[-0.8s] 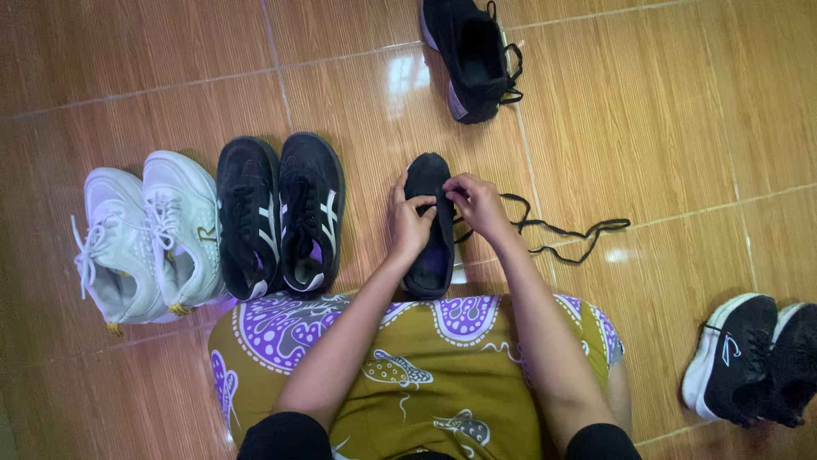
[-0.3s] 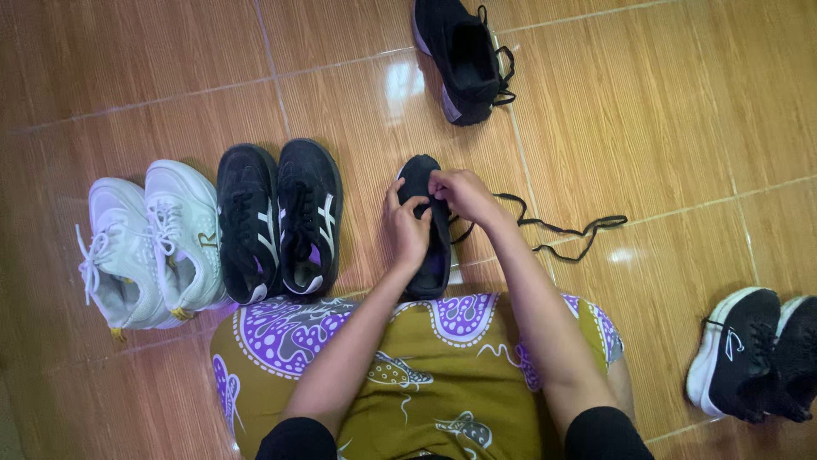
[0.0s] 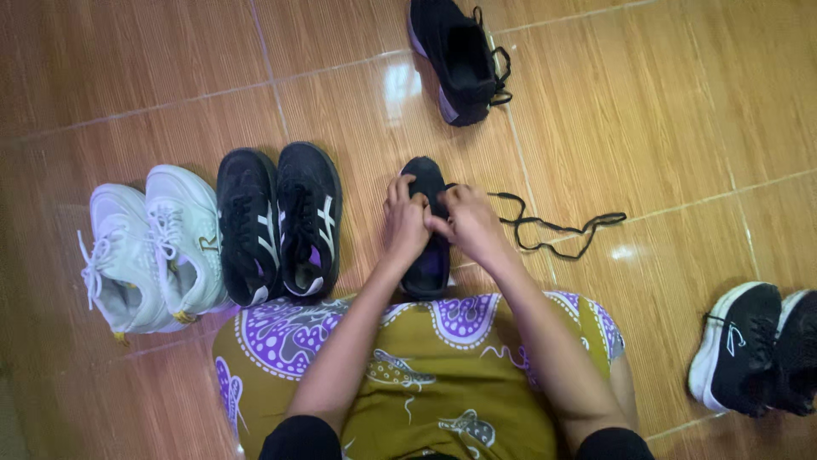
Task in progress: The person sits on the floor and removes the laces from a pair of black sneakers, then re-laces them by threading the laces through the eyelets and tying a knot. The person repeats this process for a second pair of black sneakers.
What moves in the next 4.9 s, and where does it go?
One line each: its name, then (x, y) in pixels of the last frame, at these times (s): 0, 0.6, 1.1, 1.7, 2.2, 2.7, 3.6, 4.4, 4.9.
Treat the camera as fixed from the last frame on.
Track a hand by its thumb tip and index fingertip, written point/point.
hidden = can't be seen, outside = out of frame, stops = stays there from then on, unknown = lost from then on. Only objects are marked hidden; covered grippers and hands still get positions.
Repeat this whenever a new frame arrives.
black sneaker with pale sole: (428, 230) (415, 267) (429, 261) (435, 250) (432, 247) (433, 247) (440, 244) (422, 248) (421, 243)
black shoelace: (557, 229) (545, 229) (409, 249) (525, 235) (506, 234) (505, 232) (514, 234) (291, 192) (286, 182)
left hand: (427, 213)/(423, 205) (369, 281)/(365, 266) (323, 237)/(316, 220) (437, 245)/(415, 222) (420, 235)/(416, 223) (423, 237)/(416, 225) (415, 205)/(412, 204) outside outside
right hand: (431, 219)/(443, 201) (444, 282)/(445, 278) (450, 254)/(459, 213) (755, 122)/(750, 119) (433, 233)/(435, 229) (427, 234)/(430, 229) (441, 255)/(457, 217) (453, 272)/(451, 272) (487, 194)/(498, 189)

